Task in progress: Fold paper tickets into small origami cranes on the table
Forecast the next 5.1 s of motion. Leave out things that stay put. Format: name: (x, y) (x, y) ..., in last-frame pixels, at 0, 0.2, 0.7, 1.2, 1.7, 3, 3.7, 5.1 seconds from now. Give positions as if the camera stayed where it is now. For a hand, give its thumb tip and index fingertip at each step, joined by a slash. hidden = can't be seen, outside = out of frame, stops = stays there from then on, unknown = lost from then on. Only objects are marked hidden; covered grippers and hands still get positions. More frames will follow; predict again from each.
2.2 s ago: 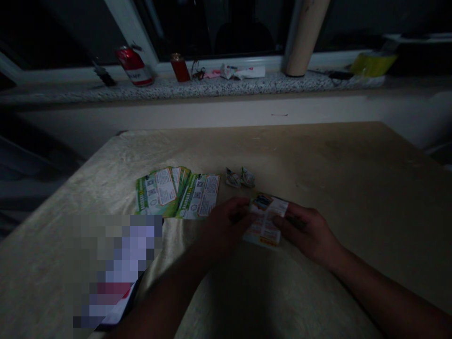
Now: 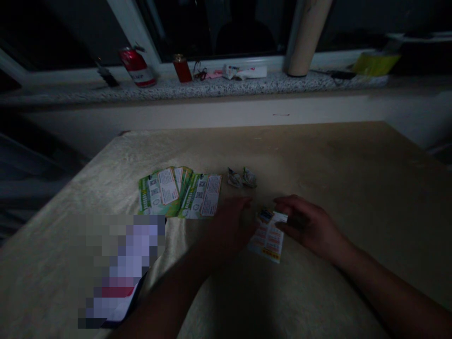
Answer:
printed paper ticket: (268, 235) (267, 229) (269, 222) (270, 230) (267, 225) (268, 224) (262, 222) (268, 229)
left hand: (255, 224)/(252, 200) (261, 224)/(262, 218) (261, 219)/(258, 221) (268, 230)/(262, 227) (259, 216)/(252, 198) (265, 225)/(267, 222) (251, 218)/(242, 214) (274, 250)/(269, 216)
right hand: (278, 226)/(273, 205) (280, 218)/(281, 198) (285, 210)/(276, 210) (283, 218)/(279, 207) (278, 217)/(280, 193) (280, 221)/(280, 222) (279, 217)/(280, 220) (275, 204)/(277, 203)

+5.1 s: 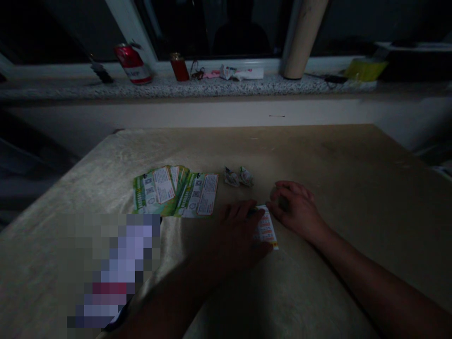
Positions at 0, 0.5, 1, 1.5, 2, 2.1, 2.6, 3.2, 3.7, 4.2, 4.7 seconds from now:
printed paper ticket: (264, 228) (264, 228) (270, 229) (271, 227) (271, 231) (270, 232) (270, 232) (268, 223) (264, 213) (272, 226) (272, 240)
left hand: (270, 248)/(266, 214) (272, 259)/(266, 215) (269, 262)/(267, 215) (266, 244)/(266, 217) (258, 236)/(261, 211) (259, 237)/(261, 209) (260, 235)/(262, 205) (259, 216)/(255, 205) (266, 222)/(260, 210) (266, 221)/(268, 228) (269, 229)/(271, 233)
right hand: (271, 203)/(274, 202) (280, 241)/(271, 206) (269, 203)/(270, 192) (277, 204)/(270, 206) (275, 211)/(266, 211) (273, 213)/(263, 209) (271, 218)/(264, 202) (280, 216)/(274, 210) (279, 235)/(273, 232) (284, 220)/(280, 234) (270, 235)/(286, 245)

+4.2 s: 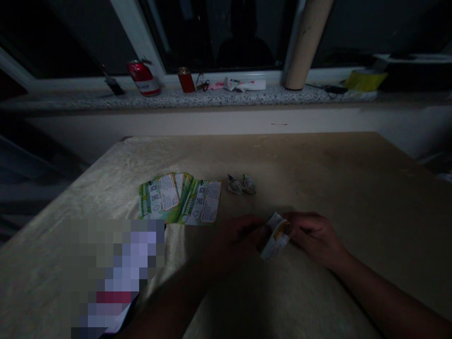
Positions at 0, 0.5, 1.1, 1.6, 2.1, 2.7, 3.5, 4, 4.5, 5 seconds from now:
printed paper ticket: (275, 235) (275, 249) (274, 250) (276, 242) (274, 239) stops
left hand: (269, 230)/(271, 237) (272, 238)/(274, 242) (274, 241)/(277, 241) (268, 231)/(272, 235) (269, 235)/(272, 234) (268, 233)/(269, 233) (268, 234)/(270, 233) (269, 236)/(269, 234) stops
right hand: (286, 230)/(282, 243) (273, 244)/(289, 254) (276, 243)/(285, 253) (278, 237)/(280, 225) (277, 236)/(276, 231) (279, 234)/(278, 230) (280, 234)/(277, 233) (281, 236)/(275, 235) stops

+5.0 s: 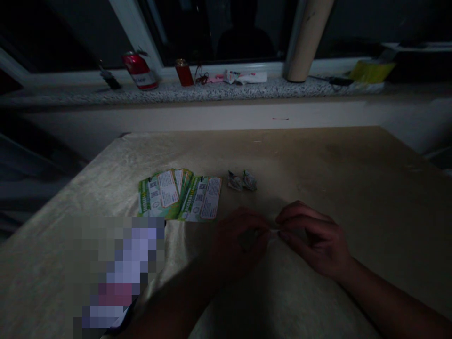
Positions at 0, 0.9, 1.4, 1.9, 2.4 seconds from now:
left hand: (270, 235)/(272, 233) (266, 230)/(267, 231) (263, 230)/(264, 216) (271, 234)/(274, 236) (273, 232)/(272, 238)

